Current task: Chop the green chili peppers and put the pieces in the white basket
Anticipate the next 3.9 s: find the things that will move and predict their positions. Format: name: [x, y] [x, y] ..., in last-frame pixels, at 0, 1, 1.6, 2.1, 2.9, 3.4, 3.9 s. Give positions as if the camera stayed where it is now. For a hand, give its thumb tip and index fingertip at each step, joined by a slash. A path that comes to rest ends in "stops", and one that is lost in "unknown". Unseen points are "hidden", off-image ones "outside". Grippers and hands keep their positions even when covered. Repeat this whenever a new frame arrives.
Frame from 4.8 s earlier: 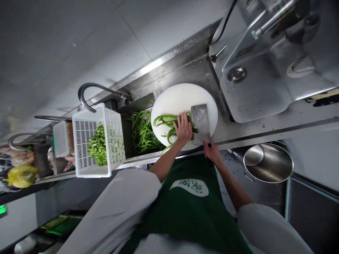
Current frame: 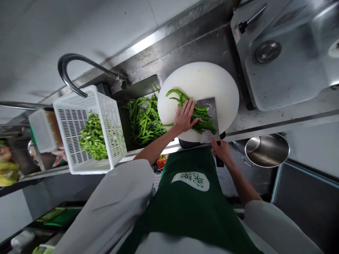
steel cleaver with black handle: [209, 119] [212, 119] [204, 119] [203, 118] [200, 116] stops
bunch of green chili peppers: [194, 115] [202, 122] [200, 121] [200, 119] [198, 118] [198, 116] [195, 116]
left hand: [199, 118]/[195, 103] [200, 115]/[196, 103] [199, 119]/[193, 106] [188, 115]/[187, 104] [189, 135]/[186, 121] [187, 118]/[182, 106] [187, 118]/[183, 106]
right hand: [209, 138]/[214, 146] [211, 139]/[216, 147] [207, 139]/[212, 145] [205, 138]/[210, 144] [200, 134]/[205, 140] stops

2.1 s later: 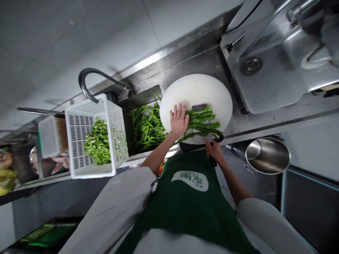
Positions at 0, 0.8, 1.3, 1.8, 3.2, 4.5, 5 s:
steel cleaver with black handle: [201, 121] [198, 119] [199, 118] [197, 118] [190, 114] [185, 116] [182, 114]
bunch of green chili peppers: [199, 121] [196, 121] [196, 119] [194, 119] [191, 116] [188, 116] [189, 114]
left hand: [188, 117]/[186, 108] [189, 136]/[186, 124] [187, 121]/[182, 111] [187, 120]/[183, 110] [183, 118]/[176, 107] [179, 116]/[172, 106] unknown
right hand: [203, 139]/[208, 145] [199, 136]/[204, 141] [199, 135]/[204, 140] [200, 135]/[205, 141] [196, 134]/[200, 139] [191, 133]/[195, 139] unknown

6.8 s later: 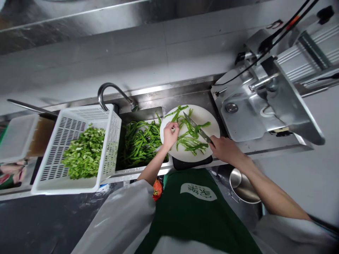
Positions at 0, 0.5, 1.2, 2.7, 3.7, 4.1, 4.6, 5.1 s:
steel cleaver with black handle: [194, 126] [199, 137] [217, 136] [203, 129] [200, 121] [193, 122] [194, 127] [193, 123]
left hand: [178, 125]/[179, 127] [184, 111]/[183, 115] [194, 123]/[193, 120] [196, 144]/[190, 125] [193, 143]/[186, 126] [194, 142]/[187, 127] [191, 143]/[184, 128] [192, 143]/[183, 129]
right hand: [211, 144]/[212, 143] [212, 150]/[213, 150] [222, 157]/[222, 157] [211, 148]/[212, 147] [210, 139]/[211, 141] [202, 138]/[203, 139] stops

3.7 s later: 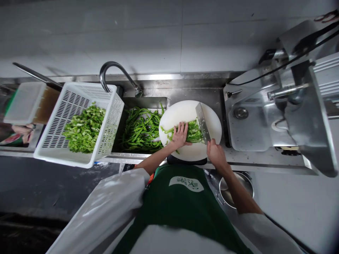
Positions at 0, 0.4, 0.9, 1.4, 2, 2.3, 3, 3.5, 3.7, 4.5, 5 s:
steel cleaver with black handle: [202, 122] [195, 121] [195, 127] [194, 122] [190, 126] [186, 127] [177, 130] [174, 129] [174, 130] [175, 128] [172, 130]
left hand: [191, 143]/[187, 124] [191, 142]/[188, 125] [188, 142]/[184, 125] [189, 143]/[183, 126] [184, 139]/[180, 127] [183, 138]/[179, 127] [176, 136]/[172, 127] [171, 134]/[169, 127] [174, 138]/[168, 129] [176, 141]/[169, 131] [171, 143]/[168, 136]
right hand: [208, 143]/[209, 145] [201, 140]/[201, 141] [201, 144]/[202, 145] [201, 142]/[203, 142] [196, 143]/[197, 144] [192, 143]/[193, 144] [184, 145]/[186, 146] [179, 147]/[181, 148] [181, 146]/[182, 147] [185, 146]/[188, 145] [182, 145]/[185, 145]

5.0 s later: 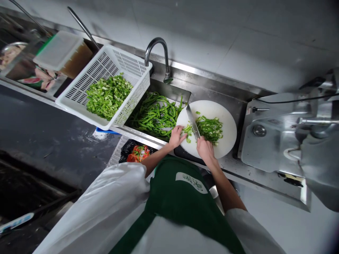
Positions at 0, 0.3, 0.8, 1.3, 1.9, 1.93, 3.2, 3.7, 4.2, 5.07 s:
steel cleaver with black handle: [193, 123] [188, 125] [187, 125] [225, 128] [234, 147] [234, 147] [189, 121] [124, 92] [228, 154] [218, 144]
bunch of green chili peppers: [207, 130] [205, 130] [206, 130] [210, 131] [210, 133] [210, 133] [190, 114] [97, 93] [207, 123] [208, 135]
left hand: [186, 134]/[185, 127] [186, 133]/[186, 131] [187, 139]/[186, 135] [208, 127]/[203, 118] [204, 141]/[206, 124] [204, 144]/[206, 127] [193, 127]/[192, 114] [104, 88]/[100, 86] [182, 118]/[186, 111] [203, 144]/[210, 131]
right hand: [199, 139]/[200, 141] [194, 139]/[195, 141] [194, 140]/[194, 142] [227, 149]/[226, 148] [233, 159]/[235, 165] [231, 159]/[233, 165] [179, 138]/[182, 143] [129, 108]/[135, 114] [217, 163]/[219, 172] [211, 154]/[212, 159]

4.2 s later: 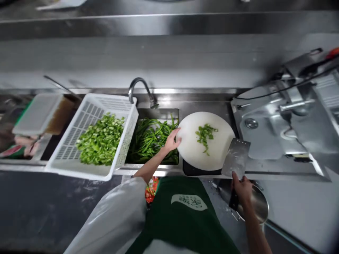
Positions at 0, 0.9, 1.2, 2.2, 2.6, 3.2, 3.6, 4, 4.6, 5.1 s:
steel cleaver with black handle: [236, 158] [222, 149] [210, 141] [92, 120] [133, 126] [207, 147] [207, 149] [204, 147] [208, 145] [231, 146]
bunch of green chili peppers: [206, 135] [210, 145] [209, 139] [81, 139] hidden hidden hidden hidden hidden hidden
bunch of green chili peppers: hidden hidden hidden hidden hidden [159, 146] [160, 148] [160, 148] [150, 125] [164, 118]
left hand: [181, 138]/[181, 130] [208, 155]/[210, 139] [212, 146]/[211, 137] [85, 123]/[77, 119] [104, 130]/[101, 123] [160, 153]/[162, 147] [160, 156]/[160, 152] [155, 158]/[157, 153] [150, 134]/[147, 130] [160, 113]/[157, 115]
right hand: [231, 171]/[236, 179] [220, 162]/[223, 167] [206, 155]/[207, 159] [106, 135]/[106, 133] [148, 144]/[148, 140] [214, 166]/[219, 162] [211, 168]/[215, 165] [209, 167]/[211, 164] [218, 162]/[216, 158] [236, 163]/[233, 160]

